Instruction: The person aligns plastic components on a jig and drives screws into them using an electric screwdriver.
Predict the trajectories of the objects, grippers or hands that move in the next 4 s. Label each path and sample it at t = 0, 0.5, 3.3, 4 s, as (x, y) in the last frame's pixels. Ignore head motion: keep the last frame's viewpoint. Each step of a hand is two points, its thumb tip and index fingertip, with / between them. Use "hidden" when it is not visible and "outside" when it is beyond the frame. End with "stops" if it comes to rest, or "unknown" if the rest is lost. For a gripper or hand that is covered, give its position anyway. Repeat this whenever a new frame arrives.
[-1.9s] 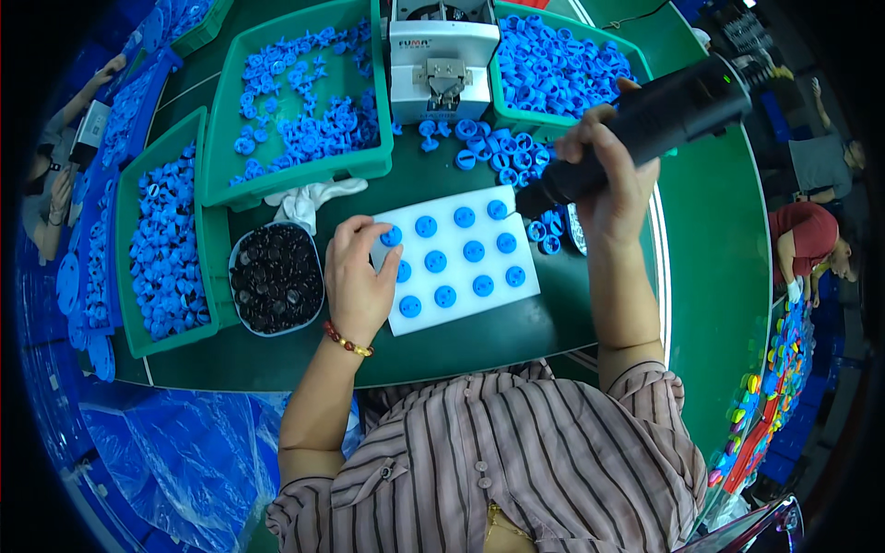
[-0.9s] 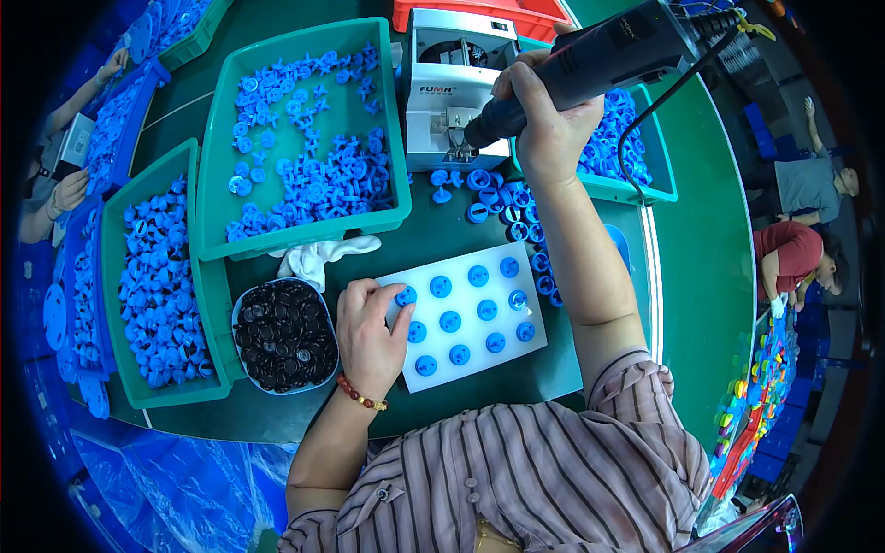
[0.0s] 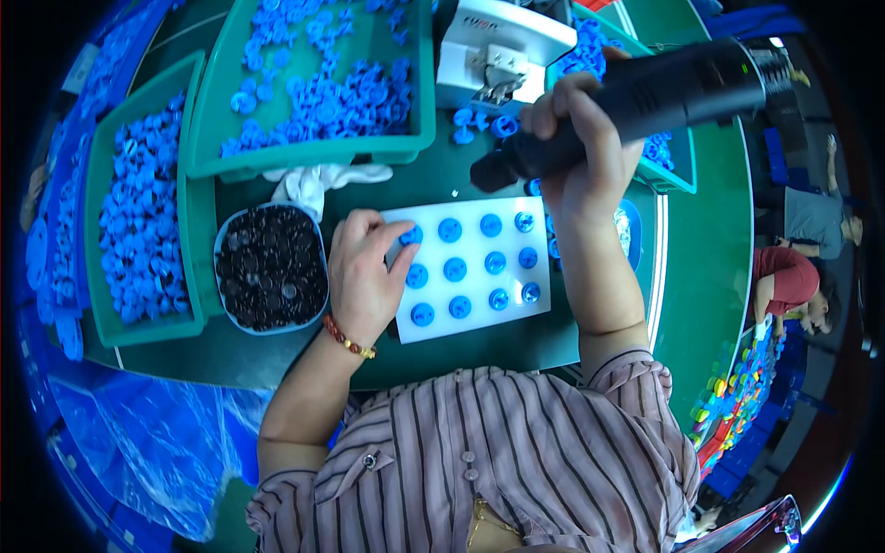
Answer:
black electric screwdriver: (629, 108) (567, 149) (642, 55) (628, 112)
right hand: (575, 102)/(599, 44) (475, 172)/(519, 88) (583, 34)/(626, 3) (586, 100)/(619, 48)

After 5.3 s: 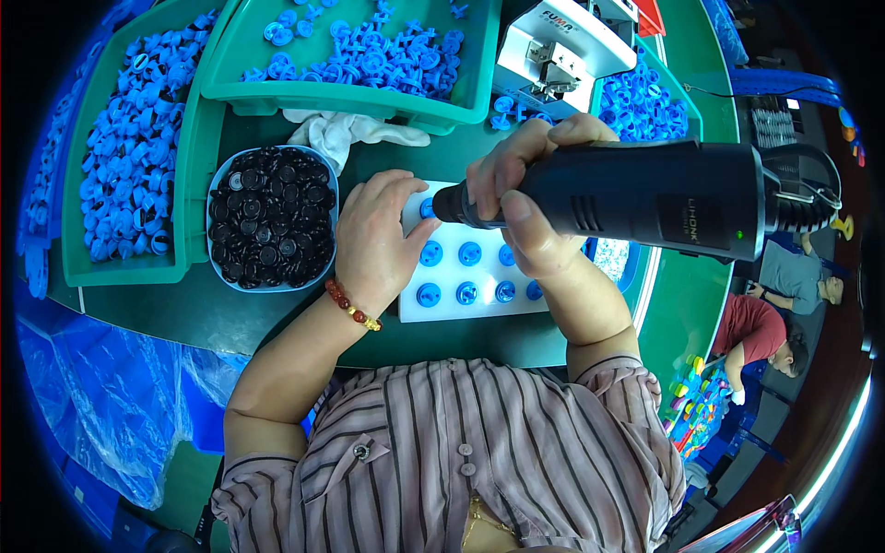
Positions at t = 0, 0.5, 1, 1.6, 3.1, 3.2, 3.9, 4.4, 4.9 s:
black electric screwdriver: (608, 196) (709, 137) (701, 92) (678, 195) (631, 239) (668, 209) (702, 101) (699, 98) (691, 95)
left hand: (428, 225)/(421, 190) (430, 221)/(413, 181) (421, 222)/(412, 208) (423, 276)/(423, 243) (431, 266)/(425, 249) stops
right hand: (499, 207)/(553, 112) (687, 106)/(721, 81) (663, 57)/(703, 46) (657, 188)/(690, 117) (584, 246)/(626, 171) (650, 209)/(692, 135) (675, 65)/(716, 59) (659, 60)/(705, 50) (653, 60)/(699, 50)

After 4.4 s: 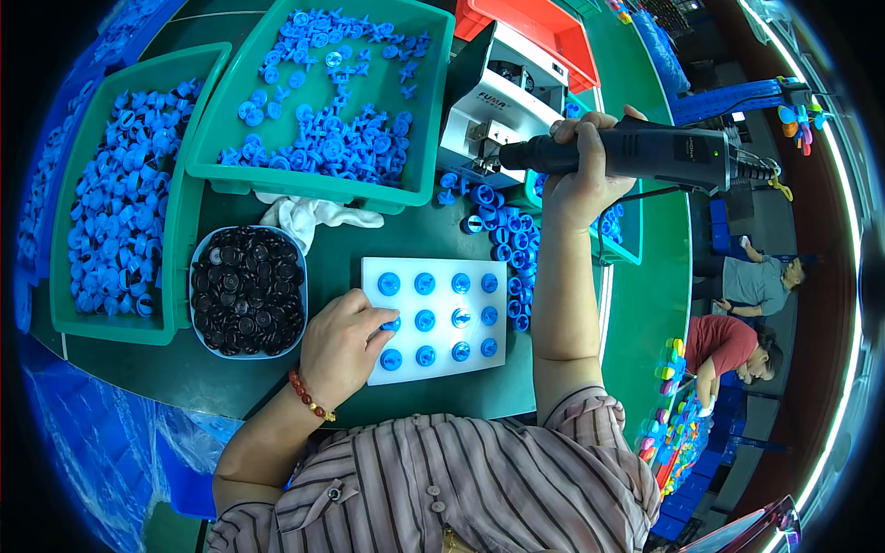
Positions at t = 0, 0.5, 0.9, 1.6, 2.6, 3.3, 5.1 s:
black electric screwdriver: (619, 151) (612, 150) (584, 264) (529, 287) (637, 184) (621, 153) (619, 149)
left hand: (387, 337)/(390, 319) (390, 337)/(390, 321) (393, 333)/(388, 306) (392, 333)/(376, 313) (395, 374)/(380, 350) (381, 361)/(375, 342) (390, 358)/(384, 344)
right hand: (580, 124)/(625, 103) (575, 126)/(619, 105) (584, 264)/(613, 192) (493, 300)/(530, 216) (615, 156)/(652, 133) (586, 124)/(627, 108) (583, 120)/(621, 105)

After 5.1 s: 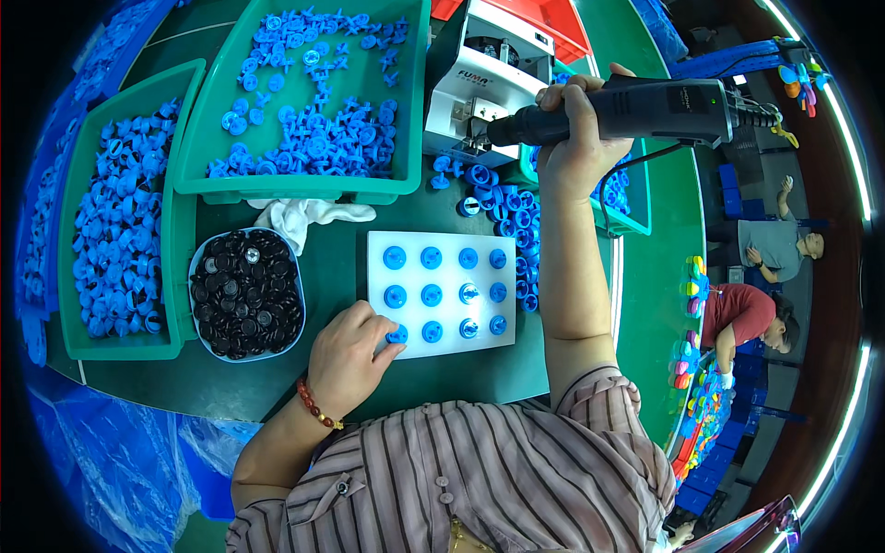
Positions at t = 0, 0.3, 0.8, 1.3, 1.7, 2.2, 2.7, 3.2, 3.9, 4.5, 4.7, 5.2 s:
black electric screwdriver: (611, 113) (612, 113) (591, 225) (544, 302) (541, 309) (545, 315) (633, 132) (611, 109) (575, 258) (545, 292) (543, 307) (548, 317)
left hand: (397, 348)/(389, 335) (397, 348)/(390, 334) (396, 345)/(390, 332) (397, 345)/(390, 328) (398, 345)/(390, 328) (398, 342)/(395, 325) (396, 347)/(392, 332) (400, 345)/(393, 331) (412, 342)/(396, 310) (405, 341)/(395, 336) (402, 344)/(394, 339) (406, 344)/(394, 328)
right hand: (568, 86)/(609, 68) (566, 87)/(608, 66) (578, 222)/(608, 151) (513, 322)/(543, 231) (498, 332)/(537, 242) (497, 344)/(521, 268) (614, 103)/(650, 87) (578, 83)/(617, 65) (585, 263)/(609, 180) (536, 311)/(561, 204) (523, 338)/(554, 225) (532, 344)/(566, 232)

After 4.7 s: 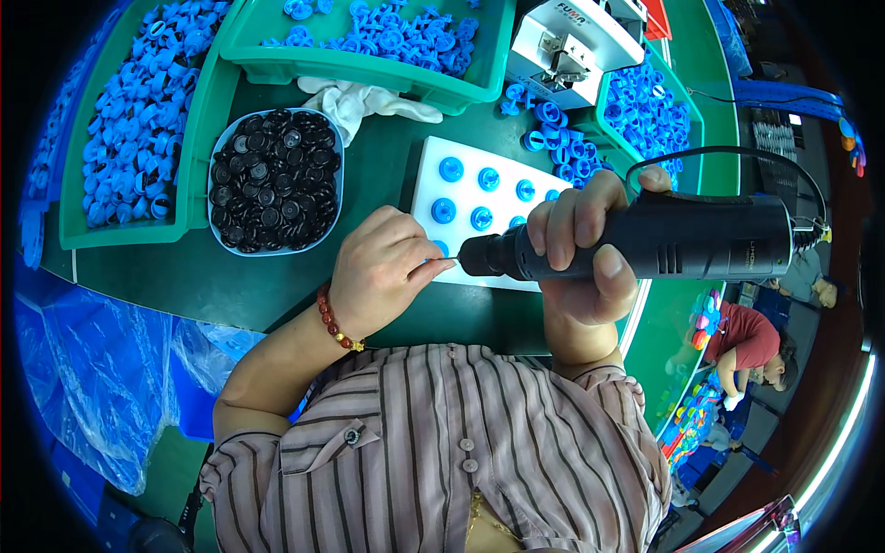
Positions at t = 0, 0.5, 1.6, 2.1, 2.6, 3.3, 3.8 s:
black electric screwdriver: (631, 241) (634, 253) (609, 257) (705, 151) (710, 99) (703, 92) (701, 139)
left hand: (437, 267)/(433, 258) (443, 267)/(436, 245) (432, 267)/(423, 241) (477, 204)/(481, 186) (478, 202)/(484, 178) stops
right hand: (609, 268)/(651, 162) (617, 276)/(662, 172) (525, 272)/(585, 178) (683, 129)/(707, 96) (678, 58)/(718, 60) (659, 50)/(701, 47) (669, 112)/(703, 84)

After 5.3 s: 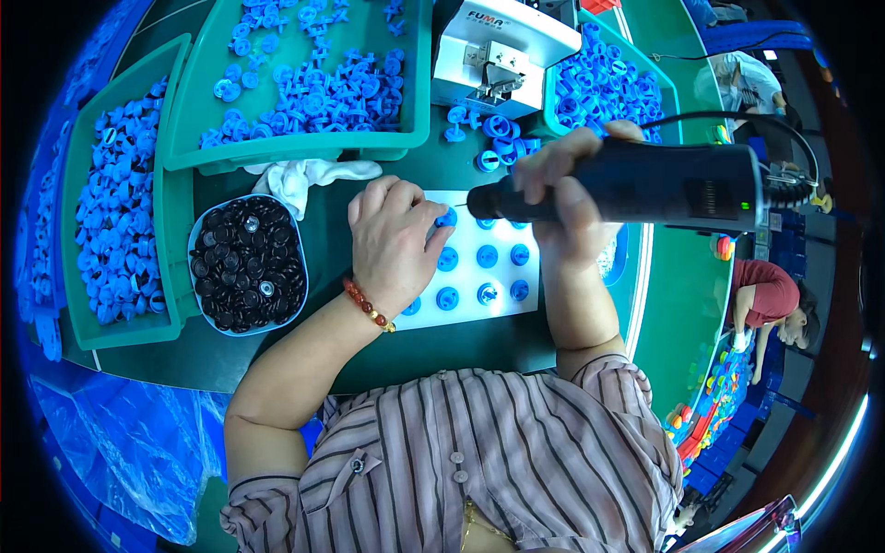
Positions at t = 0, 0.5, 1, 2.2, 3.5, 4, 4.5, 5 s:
black electric screwdriver: (622, 187) (671, 73) (657, 64) (615, 176) (670, 91) (651, 64) (644, 57) (630, 185)
left hand: (442, 232)/(440, 213) (445, 233)/(442, 212) (440, 233)/(439, 214) (441, 234)/(433, 219) (451, 274)/(445, 256) (444, 273)/(446, 259) unknown
right hand: (540, 193)/(589, 112) (633, 39)/(679, 19) (608, 33)/(651, 15) (570, 182)/(608, 106) (644, 63)/(683, 40) (603, 35)/(648, 13) (582, 33)/(603, 25) (613, 185)/(639, 115)

